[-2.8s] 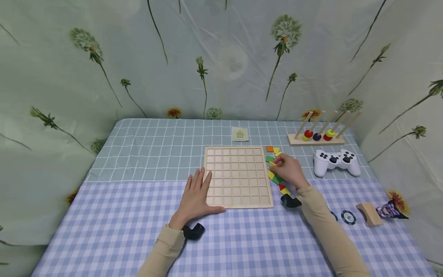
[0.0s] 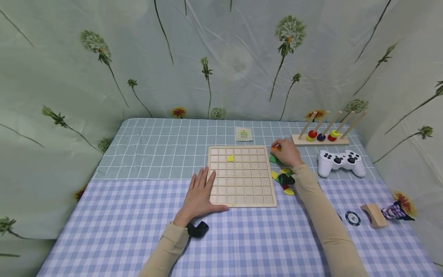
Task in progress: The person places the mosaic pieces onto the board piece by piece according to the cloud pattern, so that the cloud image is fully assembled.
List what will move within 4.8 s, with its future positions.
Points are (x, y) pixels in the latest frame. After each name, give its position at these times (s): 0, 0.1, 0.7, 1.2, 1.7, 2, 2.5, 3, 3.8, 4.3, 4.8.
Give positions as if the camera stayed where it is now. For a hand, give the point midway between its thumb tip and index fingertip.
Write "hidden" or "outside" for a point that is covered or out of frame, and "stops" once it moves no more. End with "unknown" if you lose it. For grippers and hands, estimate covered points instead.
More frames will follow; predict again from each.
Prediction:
orange square mosaic piece: (275, 149) (275, 149) (275, 150) (257, 151) (239, 157) stops
yellow quarter-circle mosaic piece: (281, 149) (281, 149) (281, 149) (281, 149) (281, 149) (281, 149) (281, 149) (281, 149) (279, 148) (267, 148) (248, 157)
right hand: (271, 150) (271, 151) (273, 151) (255, 153) (238, 156) (236, 156) (242, 155) (279, 148) (278, 148) (265, 149) (247, 156)

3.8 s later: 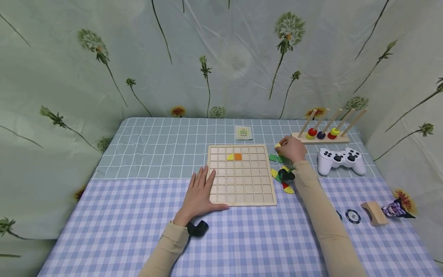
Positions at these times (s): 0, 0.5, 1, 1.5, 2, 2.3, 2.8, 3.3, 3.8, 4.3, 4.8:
yellow quarter-circle mosaic piece: (278, 146) (266, 147) (248, 155) stops
yellow quarter-circle mosaic piece: (282, 153) (282, 153) (282, 153) (282, 153) (282, 153) (282, 153) (282, 153) (282, 151) (252, 153) (226, 163) (221, 164)
right hand: (277, 147) (265, 148) (247, 155) (243, 156) (247, 155) (267, 151) (283, 153) (281, 151) (249, 153) (224, 162) (220, 163)

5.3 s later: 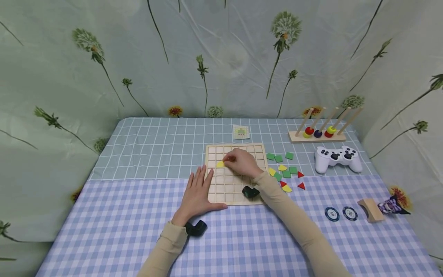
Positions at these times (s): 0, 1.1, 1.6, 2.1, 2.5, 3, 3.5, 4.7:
green square mosaic piece: (270, 156) (271, 156) (259, 155) (232, 162) (227, 163) stops
green square mosaic piece: (278, 158) (278, 158) (278, 158) (278, 158) (278, 158) (278, 158) hidden (256, 158)
right hand: (222, 162) (271, 158) (258, 156) (231, 161) (226, 162) (233, 162) (270, 157) (255, 159)

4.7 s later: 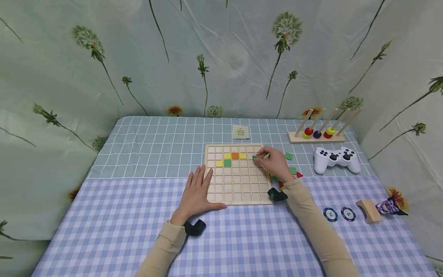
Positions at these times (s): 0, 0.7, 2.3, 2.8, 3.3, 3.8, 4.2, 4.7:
green square mosaic piece: (255, 158) (235, 163) stops
green square mosaic piece: (289, 156) (289, 156) (288, 157) (266, 157) (245, 162) stops
right hand: (255, 158) (235, 162) (287, 157) (266, 158) (244, 161) (242, 162) (260, 160) (282, 168)

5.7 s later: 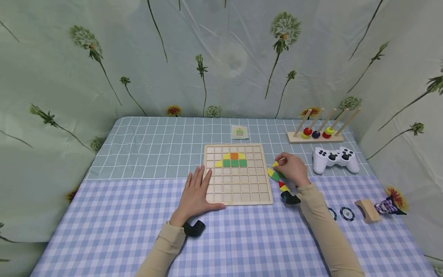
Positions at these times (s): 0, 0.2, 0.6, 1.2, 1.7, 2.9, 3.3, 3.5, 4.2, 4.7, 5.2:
yellow quarter-circle mosaic piece: (276, 164) (272, 161) (253, 162) stops
yellow quarter-circle mosaic piece: (271, 172) (271, 172) (271, 172) (271, 172) (271, 172) (269, 164) (243, 165) (229, 168) (219, 170) stops
right hand: (274, 164) (269, 162) (251, 164) (250, 163) (268, 167) (267, 165) (243, 166) (227, 168) (217, 170) stops

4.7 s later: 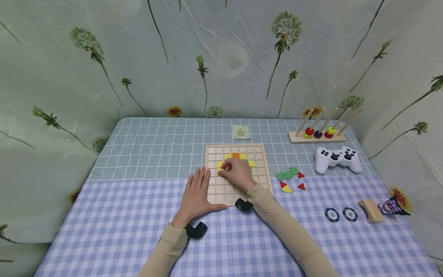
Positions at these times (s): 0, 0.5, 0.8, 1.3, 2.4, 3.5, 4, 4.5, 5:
green square mosaic piece: (280, 176) (280, 176) (280, 176) (280, 176) (264, 168) (228, 171) stops
right hand: (218, 171) (219, 173) (236, 171) (278, 175) (261, 170) (228, 172) (261, 167) (288, 177) (288, 177)

